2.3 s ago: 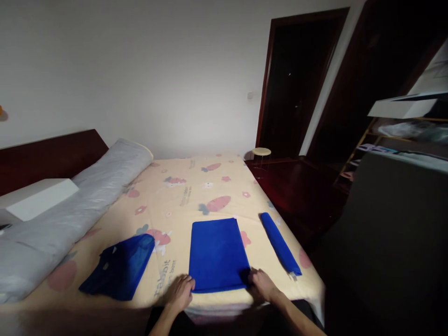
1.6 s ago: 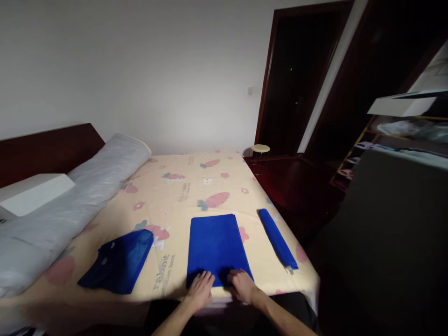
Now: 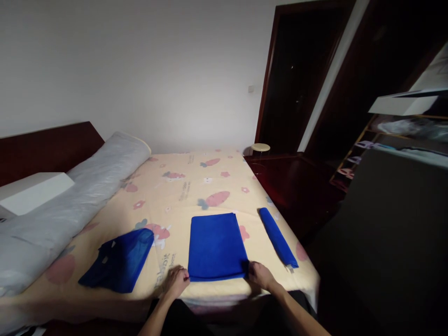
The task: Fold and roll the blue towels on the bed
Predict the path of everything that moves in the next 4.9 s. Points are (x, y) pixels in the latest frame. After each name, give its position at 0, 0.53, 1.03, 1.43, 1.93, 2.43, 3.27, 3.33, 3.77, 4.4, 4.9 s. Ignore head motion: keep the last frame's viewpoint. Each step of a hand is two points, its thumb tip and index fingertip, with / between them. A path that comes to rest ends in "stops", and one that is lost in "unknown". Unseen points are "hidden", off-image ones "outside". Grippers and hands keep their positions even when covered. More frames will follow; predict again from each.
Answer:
left hand: (185, 279)/(187, 280) (186, 277)/(186, 279) (189, 279)/(195, 279) (203, 285)/(211, 274) (223, 300)/(224, 275) (222, 297)/(224, 275) (195, 288)/(200, 275) (195, 288)/(201, 276) (190, 287)/(198, 275) (189, 281)/(194, 278) (188, 280)/(194, 280)
right hand: (253, 275)/(250, 272) (252, 272)/(249, 266) (251, 271)/(252, 271) (251, 270)/(253, 270) (247, 263)/(245, 262) (229, 297)/(220, 276) (244, 286)/(238, 274) (244, 286)/(238, 274) (245, 286)/(238, 274) (254, 283)/(245, 273) (254, 275)/(248, 273)

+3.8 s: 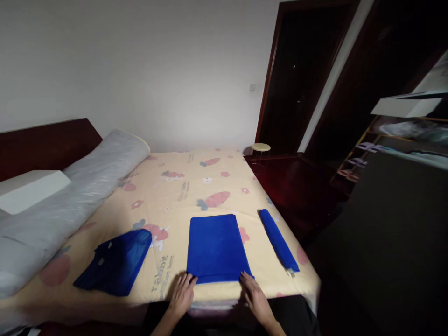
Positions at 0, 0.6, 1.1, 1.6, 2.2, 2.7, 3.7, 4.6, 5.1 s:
right hand: (244, 289)/(238, 277) (254, 286)/(244, 276) (254, 279)/(248, 277) (254, 281)/(252, 279) (256, 282)/(253, 278) (254, 282)/(245, 277) (236, 280)/(231, 276) (226, 286)/(217, 273) (228, 276)/(223, 266)

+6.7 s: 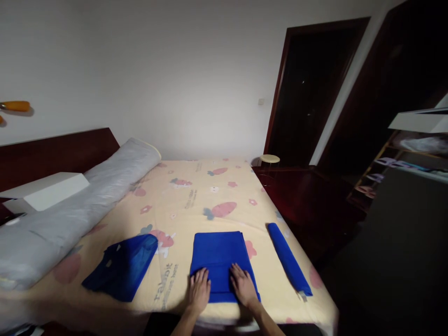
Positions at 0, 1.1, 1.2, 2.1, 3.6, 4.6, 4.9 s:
left hand: (207, 281)/(209, 271) (207, 289)/(212, 281) (214, 303)/(221, 292) (192, 306)/(198, 291) (206, 300)/(213, 291) (201, 285)/(205, 279) (210, 287)/(214, 278)
right hand: (232, 278)/(228, 270) (239, 292)/(233, 288) (237, 302)/(229, 295) (257, 305)/(245, 293) (244, 301)/(233, 289) (239, 285)/(235, 281) (229, 291)/(223, 281)

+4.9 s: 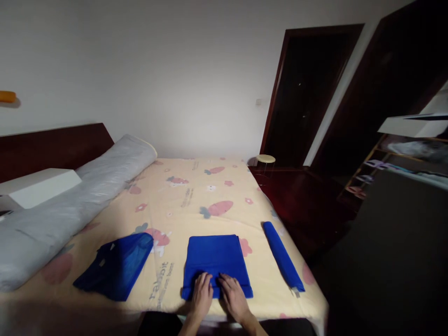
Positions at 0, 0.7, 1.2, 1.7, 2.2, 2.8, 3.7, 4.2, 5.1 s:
left hand: (205, 285)/(210, 275) (205, 282)/(211, 268) (191, 271)/(195, 262) (174, 262)/(176, 255) (210, 295)/(218, 284) (190, 304)/(197, 288) (188, 293)/(195, 286) (186, 291)/(188, 283) (198, 286)/(203, 278)
right hand: (224, 288)/(218, 278) (215, 285)/(208, 273) (226, 274)/(220, 264) (242, 258)/(240, 252) (225, 299)/(218, 288) (247, 304)/(240, 291) (245, 294)/(240, 291) (246, 292)/(240, 280) (228, 289)/(220, 279)

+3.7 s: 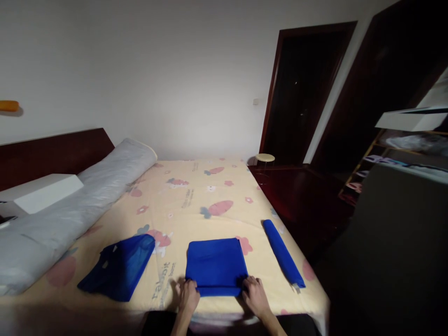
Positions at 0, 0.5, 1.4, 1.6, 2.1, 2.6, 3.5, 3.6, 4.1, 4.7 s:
left hand: (191, 292)/(197, 286) (188, 291)/(191, 283) (200, 286)/(205, 278) (207, 285)/(213, 278) (208, 283)/(212, 272) (194, 279)/(196, 267) (206, 275)/(211, 262) (208, 275)/(213, 262) (200, 270)/(205, 258) (196, 259)/(199, 248)
right hand: (247, 292)/(242, 289) (247, 290)/(241, 279) (229, 288)/(222, 278) (220, 286)/(215, 278) (219, 285)/(215, 274) (231, 271)/(231, 263) (216, 273)/(213, 262) (214, 275)/(210, 264) (220, 266)/(217, 256) (237, 257)/(235, 249)

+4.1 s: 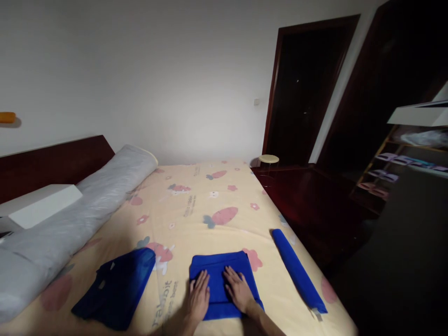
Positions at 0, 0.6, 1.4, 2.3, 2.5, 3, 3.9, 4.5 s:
left hand: (204, 289)/(209, 275) (200, 277)/(203, 263) (206, 324)/(212, 301) (194, 316)/(199, 305) (190, 314)/(197, 305) (188, 315)/(193, 302) (198, 311)/(202, 295) (197, 300)/(201, 292)
right hand: (227, 285)/(223, 272) (246, 273)/(243, 263) (252, 327)/(242, 305) (255, 311)/(251, 305) (253, 308)/(251, 307) (256, 310)/(250, 296) (245, 310)/(237, 295) (248, 298)/(243, 292)

